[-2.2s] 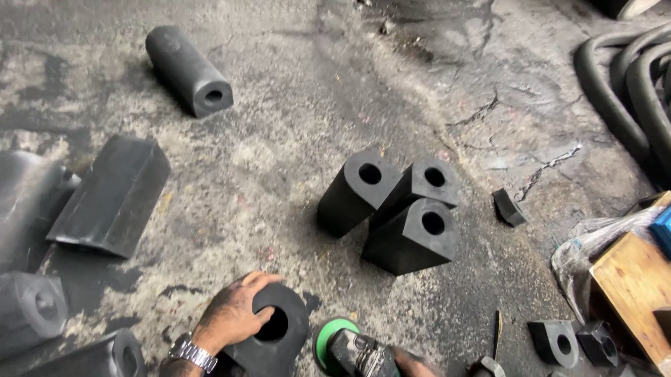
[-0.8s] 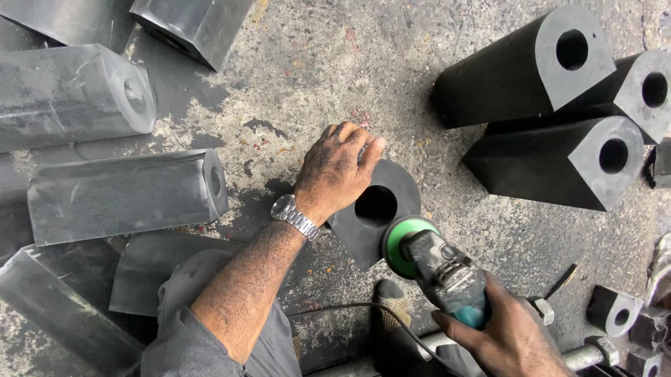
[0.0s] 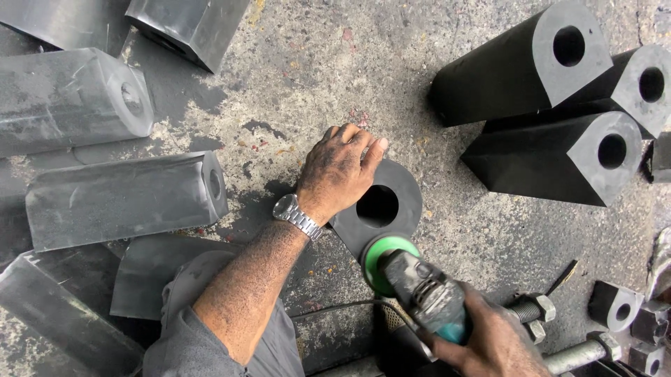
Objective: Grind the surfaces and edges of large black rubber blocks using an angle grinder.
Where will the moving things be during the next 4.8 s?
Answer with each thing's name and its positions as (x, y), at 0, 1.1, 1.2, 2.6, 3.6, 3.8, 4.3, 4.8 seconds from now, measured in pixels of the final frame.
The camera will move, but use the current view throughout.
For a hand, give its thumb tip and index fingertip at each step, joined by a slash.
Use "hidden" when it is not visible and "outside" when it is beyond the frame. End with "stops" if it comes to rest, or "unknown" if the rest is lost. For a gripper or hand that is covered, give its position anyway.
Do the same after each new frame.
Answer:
angle grinder with green disc: (432, 302) (475, 286) (478, 288) (418, 259) (407, 236) (420, 221) (433, 211) (429, 213)
black D-shaped rubber block with hole: (373, 213) (373, 211) (372, 211) (333, 213) stops
left hand: (384, 145)/(369, 146) (380, 141)/(365, 146) (374, 136)/(362, 141) (238, 81)/(272, 98) (235, 84)/(273, 104) (231, 87)/(271, 106) (236, 89)/(274, 109) (227, 98)/(267, 116)
right hand: (430, 339)/(450, 286) (455, 322)/(479, 287) (461, 325)/(479, 288) (405, 291)/(429, 247) (396, 272)/(423, 245) (403, 261)/(433, 236) (410, 249)/(440, 228) (408, 247)/(435, 224)

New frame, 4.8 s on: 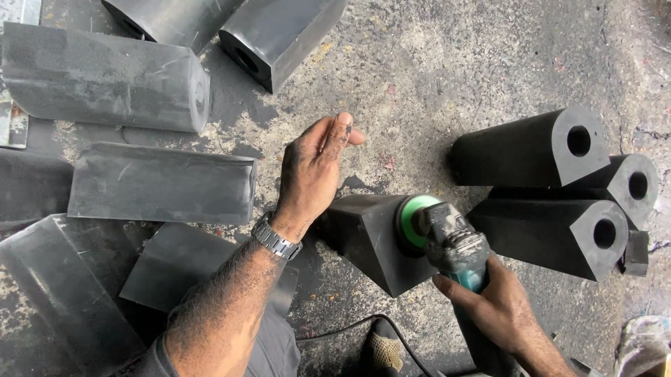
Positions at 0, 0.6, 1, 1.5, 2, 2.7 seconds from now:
angle grinder with green disc: (459, 254) (440, 288) (447, 294) (438, 277) (433, 265) (478, 261)
right hand: (438, 282)/(460, 267) (422, 319)/(443, 284) (431, 321)/(454, 287) (424, 312)/(447, 282) (422, 299)/(443, 269) (454, 286)/(478, 269)

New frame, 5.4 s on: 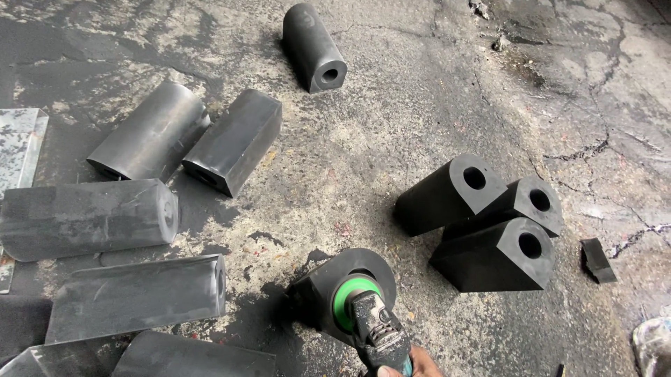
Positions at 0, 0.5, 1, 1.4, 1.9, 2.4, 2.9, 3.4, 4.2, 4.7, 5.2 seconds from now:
angle grinder with green disc: (382, 340) (405, 340) (389, 329) (389, 326) (393, 337) (406, 345) (381, 317) (376, 311) (465, 346) (427, 358) (421, 364)
right hand: (396, 356)/(406, 342) (411, 362)/(417, 365) (398, 343)/(410, 359) (397, 346)/(419, 355) (400, 356)/(426, 361) (412, 361)/(432, 365) (384, 333)/(402, 342) (383, 320)/(397, 328) (465, 349)/(450, 346) (428, 345)/(420, 341) (422, 352)/(415, 352)

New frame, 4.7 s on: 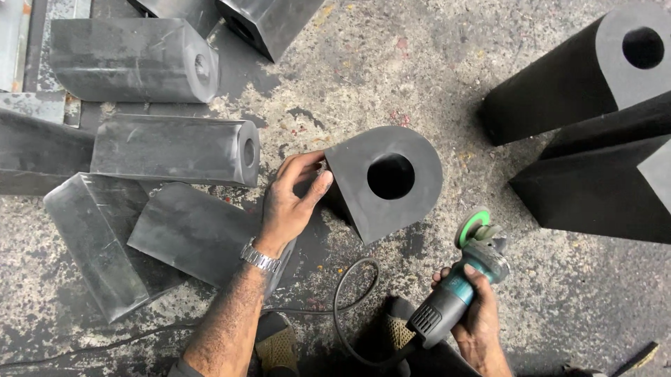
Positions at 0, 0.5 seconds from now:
left hand: (330, 175)/(323, 154) (386, 250)/(360, 153)
right hand: (467, 271)/(460, 265) (458, 277)/(451, 275)

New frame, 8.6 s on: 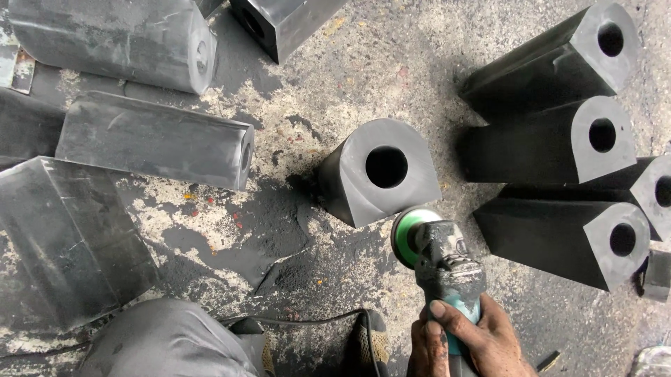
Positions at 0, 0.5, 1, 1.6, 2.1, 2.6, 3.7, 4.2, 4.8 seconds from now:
angle grinder with green disc: (453, 281) (465, 261) (463, 248) (401, 229) (431, 233) (410, 224) (419, 205) (429, 182) (414, 218)
right hand: (447, 302)/(447, 298) (450, 275)/(452, 278) (447, 264)/(452, 269) (390, 253)/(398, 247) (418, 258)/(426, 249) (391, 239)/(405, 235) (395, 215)/(413, 219) (409, 197)/(419, 207) (404, 235)/(416, 226)

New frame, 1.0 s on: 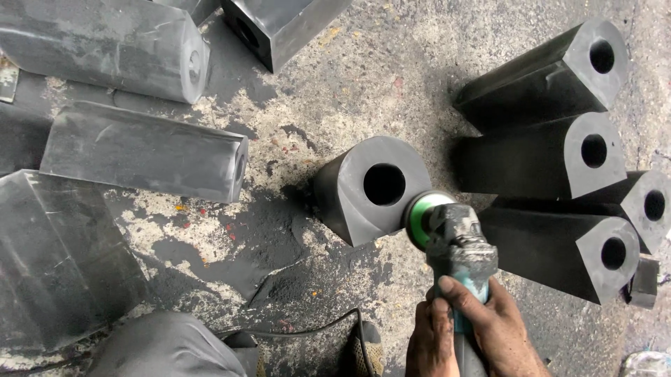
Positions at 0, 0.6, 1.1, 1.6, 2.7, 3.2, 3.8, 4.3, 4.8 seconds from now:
angle grinder with green disc: (461, 260) (400, 241) (429, 242) (408, 235) (418, 217) (428, 194) (413, 230) (413, 226) (416, 199)
left hand: (433, 296)/(434, 304) (383, 294)/(392, 266) (416, 334)/(414, 310) (420, 340)/(413, 314) (405, 274)/(416, 242) (417, 241)/(418, 229) (413, 237)/(415, 232) (404, 244)/(413, 235) (403, 228)/(410, 233)
right hand: (447, 278)/(451, 281) (389, 268)/(398, 260) (417, 271)/(425, 260) (391, 254)/(404, 248) (395, 230)/(413, 232) (409, 211)/(419, 220) (404, 251)/(415, 238) (414, 248)/(424, 236) (417, 202)/(417, 211)

